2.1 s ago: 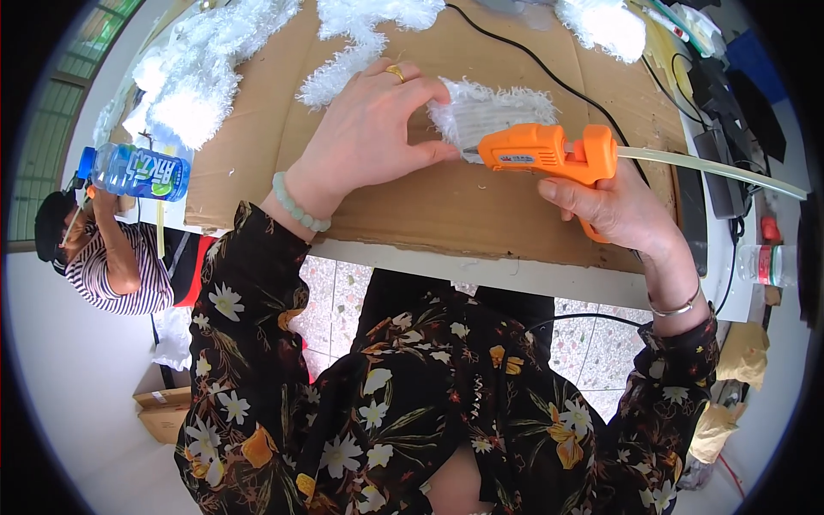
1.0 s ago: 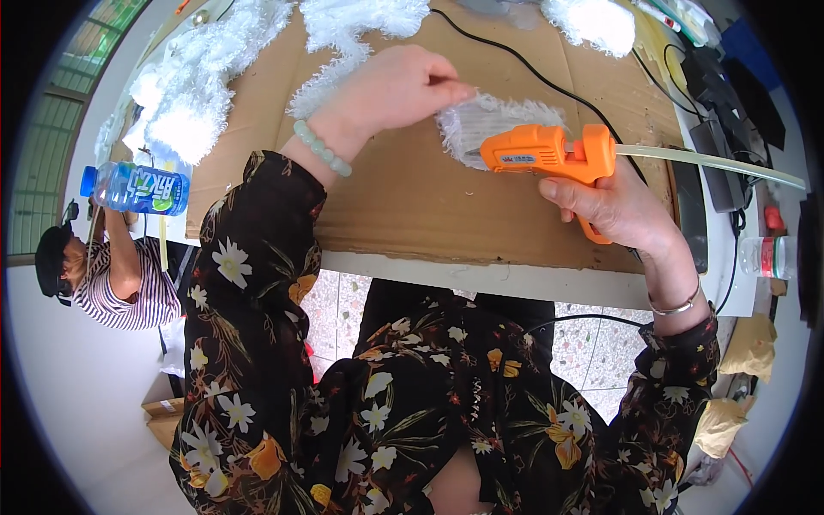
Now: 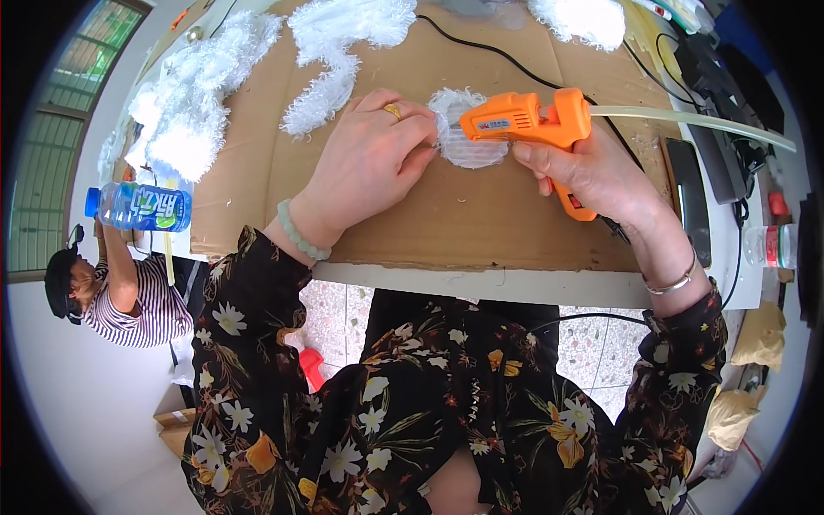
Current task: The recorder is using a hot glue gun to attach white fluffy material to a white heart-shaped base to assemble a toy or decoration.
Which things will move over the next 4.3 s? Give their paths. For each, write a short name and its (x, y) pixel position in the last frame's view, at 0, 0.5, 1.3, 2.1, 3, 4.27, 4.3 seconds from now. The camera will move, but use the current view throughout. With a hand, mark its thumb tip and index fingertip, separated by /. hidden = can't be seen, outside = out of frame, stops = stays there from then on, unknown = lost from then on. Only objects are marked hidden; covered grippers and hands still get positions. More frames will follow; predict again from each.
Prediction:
orange hot glue gun: (533, 124) (535, 117) (630, 107) (545, 134) (548, 139) (559, 140) (558, 140)
small white fluffy fabric piece: (469, 142) (479, 141) (489, 110) (489, 110) (475, 110) (491, 109) (490, 109)
left hand: (426, 151)/(426, 140) (432, 146)/(439, 125) (447, 91)/(437, 83) (428, 178)/(442, 149) (441, 158)/(440, 139) (455, 143)/(452, 138) (455, 142)/(451, 138)
right hand: (516, 149)/(518, 147) (515, 144)/(522, 149) (630, 122)/(612, 138) (530, 164)/(529, 157) (531, 172)/(533, 158) (544, 169)/(544, 162) (545, 169)/(544, 162)

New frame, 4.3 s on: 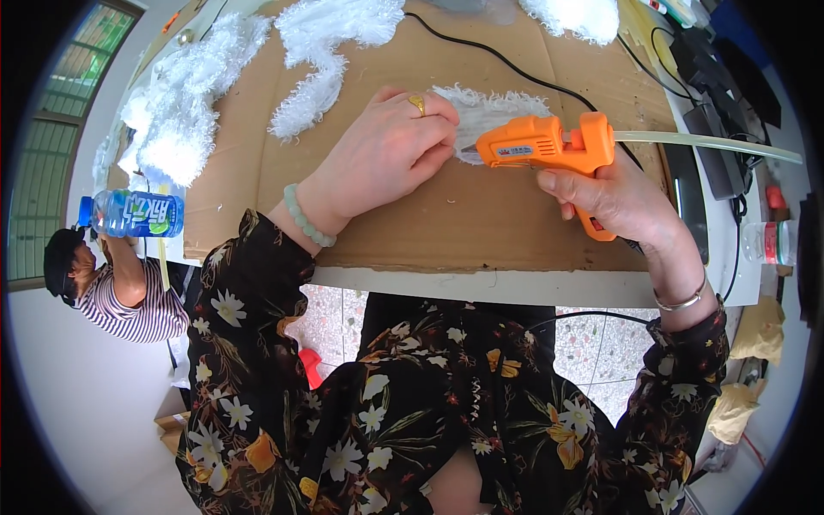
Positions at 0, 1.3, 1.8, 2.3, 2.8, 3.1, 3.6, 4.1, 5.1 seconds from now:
orange hot glue gun: (554, 145) (579, 139) (579, 132) (584, 132) (579, 136) (576, 136) (580, 130) (578, 119) (575, 124)
small white fluffy fabric piece: (480, 116) (488, 117) (499, 108) (524, 103) (536, 105) (532, 103) (519, 106) (511, 99) (501, 104)
left hand: (445, 149)/(440, 146) (448, 111)/(475, 84) (450, 147)/(463, 134) (470, 149)/(480, 140) (478, 139)/(484, 135) (486, 134)/(484, 129) (474, 136)/(472, 131) (472, 127)/(482, 100) (469, 121)/(485, 83)
right hand: (540, 178)/(539, 169) (566, 167)/(560, 160) (564, 162)/(560, 158) (573, 161)/(568, 156) (569, 167)/(568, 166) (566, 172)/(567, 155) (573, 158)/(566, 156) (569, 143)/(563, 147) (567, 154)/(563, 142)

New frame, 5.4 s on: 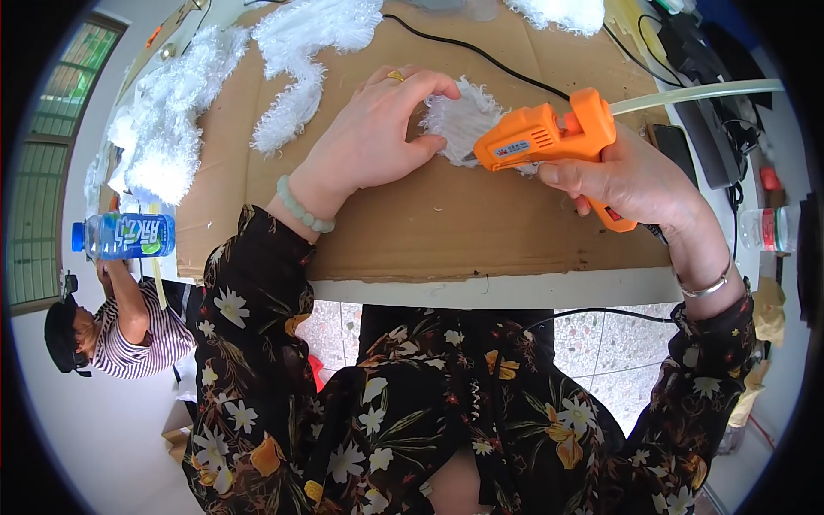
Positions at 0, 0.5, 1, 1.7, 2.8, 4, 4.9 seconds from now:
orange hot glue gun: (552, 136) (552, 138) (563, 140) (576, 126) (574, 125) (572, 131) (559, 132)
small white fluffy fabric piece: (463, 122) (454, 131) (476, 122) (484, 116) (484, 115) (477, 118) (467, 117)
left hand: (432, 135)/(451, 95) (424, 127)/(427, 109) (442, 167)/(447, 156) (455, 139)/(450, 135) (457, 137)/(449, 133) (452, 145)/(444, 146) (443, 153)/(436, 152)
right hand: (542, 179)/(539, 157) (540, 176)/(537, 156) (550, 176)/(547, 159) (564, 161)/(559, 143) (560, 160)/(558, 146) (555, 167)/(555, 145) (542, 169)/(543, 150)

